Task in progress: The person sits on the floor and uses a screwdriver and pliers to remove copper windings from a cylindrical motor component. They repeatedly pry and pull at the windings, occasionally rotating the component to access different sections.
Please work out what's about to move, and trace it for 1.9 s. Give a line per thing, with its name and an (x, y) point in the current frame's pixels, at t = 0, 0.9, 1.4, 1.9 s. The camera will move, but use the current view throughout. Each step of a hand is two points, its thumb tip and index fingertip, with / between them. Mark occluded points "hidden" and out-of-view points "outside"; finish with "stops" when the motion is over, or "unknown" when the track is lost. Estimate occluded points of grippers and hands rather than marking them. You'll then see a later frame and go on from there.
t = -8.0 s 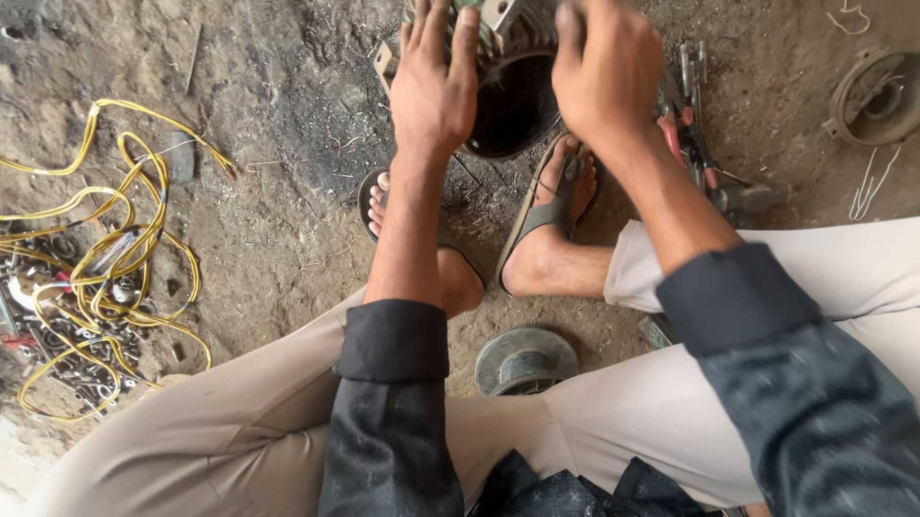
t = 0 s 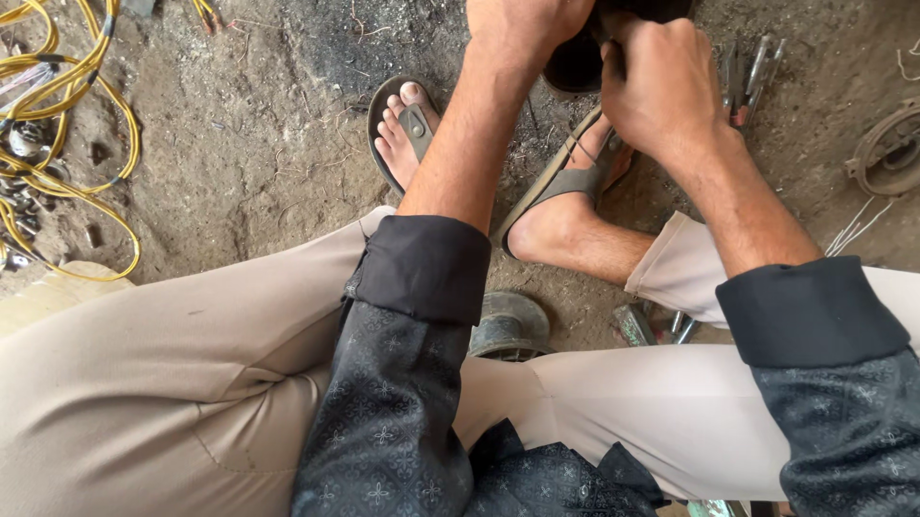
small brush with green handle: hidden (628, 82) (624, 66) (675, 109)
right hand: (608, 49)/(603, 39) (628, 102)/(631, 70) (606, 72)/(616, 48) (593, 43)/(594, 50)

